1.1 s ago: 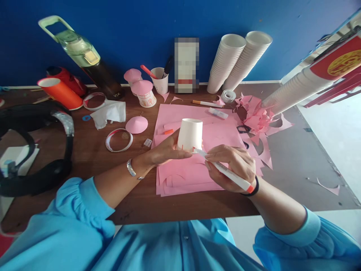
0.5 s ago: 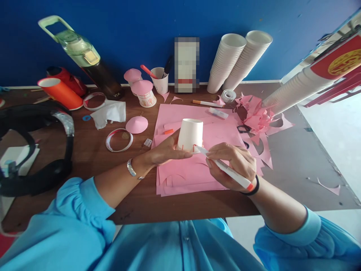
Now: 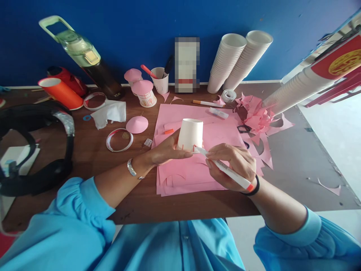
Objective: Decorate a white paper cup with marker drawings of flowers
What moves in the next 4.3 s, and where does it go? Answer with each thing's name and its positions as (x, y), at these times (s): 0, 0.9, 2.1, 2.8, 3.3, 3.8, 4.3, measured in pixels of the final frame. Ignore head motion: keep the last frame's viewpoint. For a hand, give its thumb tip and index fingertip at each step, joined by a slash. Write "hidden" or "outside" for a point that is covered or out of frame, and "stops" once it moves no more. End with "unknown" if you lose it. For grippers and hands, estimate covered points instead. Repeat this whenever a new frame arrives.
white marker with red-orange end: (227, 170) (226, 172) (229, 173) (228, 170) (227, 172) (236, 152) (218, 136)
right hand: (210, 156)/(208, 160) (209, 158)/(206, 161) (211, 159)/(209, 163) (210, 155)/(209, 160) (209, 158)/(208, 163) (214, 154)/(216, 140) (196, 153)/(205, 129)

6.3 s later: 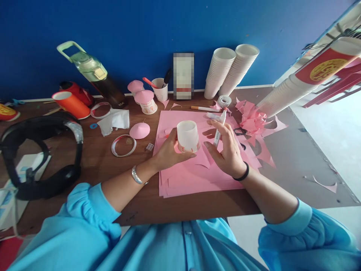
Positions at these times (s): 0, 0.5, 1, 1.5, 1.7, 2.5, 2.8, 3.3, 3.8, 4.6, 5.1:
white paper cup: (188, 136) (189, 144) (191, 146) stops
white marker with red-orange end: (219, 128) (220, 132) (228, 131) (227, 139) (214, 146) (210, 151) (206, 132) (203, 128) stops
red-orange marker cap: (166, 136) (168, 134) (170, 131) (172, 129) (182, 134) (191, 144) (189, 126) (192, 122) stops
white marker with ochre end: (207, 109) (207, 109) (207, 109) (207, 109) (207, 109) (207, 109) (207, 109) (201, 108) (193, 114) (195, 130) (203, 132)
ochre marker cap: (195, 108) (195, 108) (195, 108) (195, 108) (195, 108) (195, 108) (195, 108) (193, 108) (180, 115) (184, 131) (188, 134)
left hand: (196, 156)/(186, 131) (192, 159)/(188, 131) (171, 133)/(168, 123) (173, 130)/(174, 128) (183, 135)/(183, 132) (190, 145)/(191, 144) (187, 138)/(186, 119) (177, 136)/(184, 134) (180, 131)/(175, 115) (185, 134)/(185, 132) (189, 138)/(189, 137)
right hand: (206, 142)/(209, 122) (213, 134)/(212, 119) (218, 130)/(217, 124) (214, 135)/(212, 129) (209, 142)/(202, 135) (201, 148)/(198, 145) (202, 131)/(198, 131) (202, 107)/(201, 112) (191, 112)/(188, 111) (196, 129)/(191, 130) (199, 132)/(197, 133)

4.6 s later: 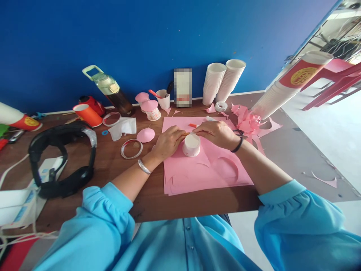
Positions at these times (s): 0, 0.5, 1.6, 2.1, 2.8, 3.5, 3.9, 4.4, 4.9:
white paper cup: (191, 145) (191, 145) (198, 141) (192, 145) (183, 138) (184, 137) (186, 137) stops
white marker with ochre end: (196, 132) (202, 133) (197, 120) (194, 123) (219, 136) (215, 140) (206, 143) (221, 147) (215, 156)
left hand: (187, 136)/(187, 135) (191, 139)/(191, 139) (190, 150)/(194, 127) (193, 144)/(199, 138) (179, 133)/(190, 131) (181, 132)/(190, 131) (186, 137)/(191, 134) (191, 153)/(191, 134) (192, 154)/(194, 135)
right hand: (196, 131)/(192, 133) (199, 134)/(198, 135) (197, 146)/(192, 132) (193, 144)/(187, 131) (219, 140)/(207, 126) (206, 143)/(200, 139) (195, 148)/(198, 146) (215, 150)/(203, 136) (204, 151)/(200, 151)

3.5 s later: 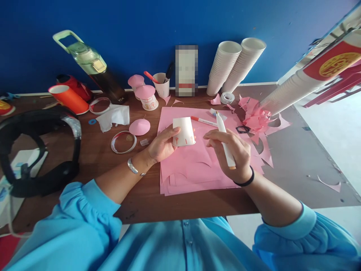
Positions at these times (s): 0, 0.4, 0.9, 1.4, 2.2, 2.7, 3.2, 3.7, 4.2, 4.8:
white marker with ochre end: (225, 141) (212, 142) (238, 154) (225, 162) (220, 163) (220, 163) (220, 162) (220, 163) stops
left hand: (181, 127)/(191, 126) (187, 134)/(193, 129) (192, 151)/(192, 129) (193, 152)/(195, 130) stops
right hand: (211, 142)/(204, 137) (196, 146)/(201, 144) (225, 155)/(210, 134) (208, 151)/(204, 151) (204, 151)/(200, 154) stops

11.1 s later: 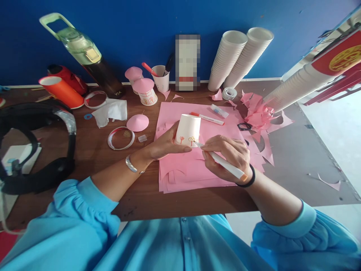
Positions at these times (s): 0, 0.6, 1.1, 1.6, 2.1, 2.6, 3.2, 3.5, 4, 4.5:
white marker with ochre end: (221, 162) (234, 155) (217, 133) (223, 136) (225, 162) (222, 165) stops
right hand: (206, 148)/(202, 152) (215, 149)/(208, 146) (194, 151)/(204, 121) (200, 150)/(208, 125) (208, 151)/(206, 153) (206, 150)/(203, 156) (205, 150)/(203, 155) (207, 149)/(204, 155) (207, 151)/(203, 157) (206, 151)/(201, 157)

